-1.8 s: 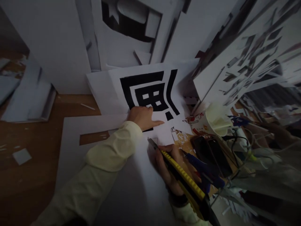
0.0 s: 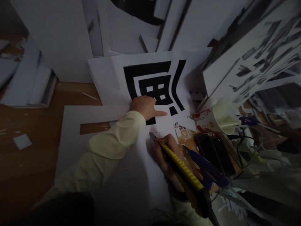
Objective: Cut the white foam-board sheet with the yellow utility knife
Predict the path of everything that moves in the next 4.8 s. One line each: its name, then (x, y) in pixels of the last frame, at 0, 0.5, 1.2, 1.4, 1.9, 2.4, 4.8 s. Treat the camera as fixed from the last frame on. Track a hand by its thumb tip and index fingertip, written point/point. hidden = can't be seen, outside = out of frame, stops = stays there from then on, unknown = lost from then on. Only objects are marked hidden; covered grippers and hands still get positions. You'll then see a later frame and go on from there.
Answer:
yellow utility knife: (181, 168) (179, 173) (169, 169) (168, 168) (165, 164) (168, 166) (161, 154)
paper sheet with black printed character: (154, 89) (154, 89) (156, 89) (157, 89) (167, 59) (165, 52) (177, 23)
left hand: (168, 114)/(152, 109) (168, 113)/(152, 109) (129, 64)/(122, 52) (131, 53)/(127, 54) outside unknown
right hand: (156, 143)/(158, 147) (155, 150)/(157, 149) (158, 150)/(155, 152) (157, 150)/(155, 149) (156, 151)/(153, 147) (158, 154)/(157, 154) (150, 144)/(149, 133)

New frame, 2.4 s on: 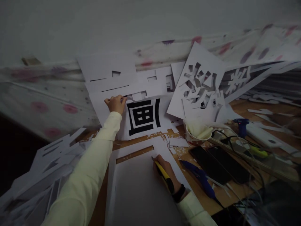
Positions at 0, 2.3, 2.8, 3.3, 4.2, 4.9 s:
yellow utility knife: (163, 173) (158, 166) hidden hidden hidden (162, 170)
paper sheet with black printed character: (142, 116) (145, 105) (152, 110) (158, 107) stops
left hand: (125, 98)/(124, 100) (139, 89)/(136, 89) (150, 94)/(146, 93) (160, 91)/(157, 90) (153, 140)/(146, 139) (150, 138)/(148, 142)
right hand: (154, 165)/(154, 166) (146, 158)/(146, 153) unknown

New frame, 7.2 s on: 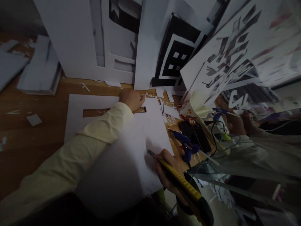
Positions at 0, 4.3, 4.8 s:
yellow utility knife: (180, 181) (193, 190) (163, 122)
white foam-board sheet with a slot: (120, 141) (125, 138) (116, 133)
left hand: (145, 96)/(136, 99) (133, 94)/(125, 90) (145, 89)/(135, 90)
right hand: (157, 162)/(157, 165) (180, 176)/(173, 174) (148, 111)/(147, 113)

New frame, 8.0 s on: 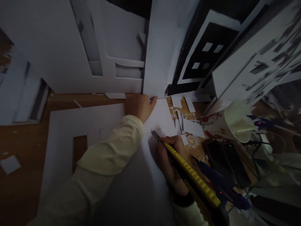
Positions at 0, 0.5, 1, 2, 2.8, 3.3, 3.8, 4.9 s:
yellow utility knife: (187, 169) (188, 169) (185, 170) (189, 160) (189, 163) (183, 158) (184, 169) (188, 168)
right hand: (160, 143)/(161, 143) (159, 143)/(161, 143) (159, 143)/(161, 144) (163, 141)/(163, 143) (167, 152)/(169, 154) (162, 143)/(162, 144) (160, 148)/(160, 150) (162, 145)/(162, 146)

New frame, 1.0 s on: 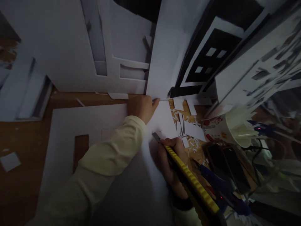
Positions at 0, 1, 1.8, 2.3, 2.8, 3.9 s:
yellow utility knife: (187, 173) (191, 163) (191, 166) (184, 160) (186, 172) (190, 171)
right hand: (161, 145)/(163, 146) (165, 143)/(164, 145) (169, 155)/(171, 156) (164, 145)/(163, 146) (162, 149)/(162, 152) (164, 147)/(164, 148)

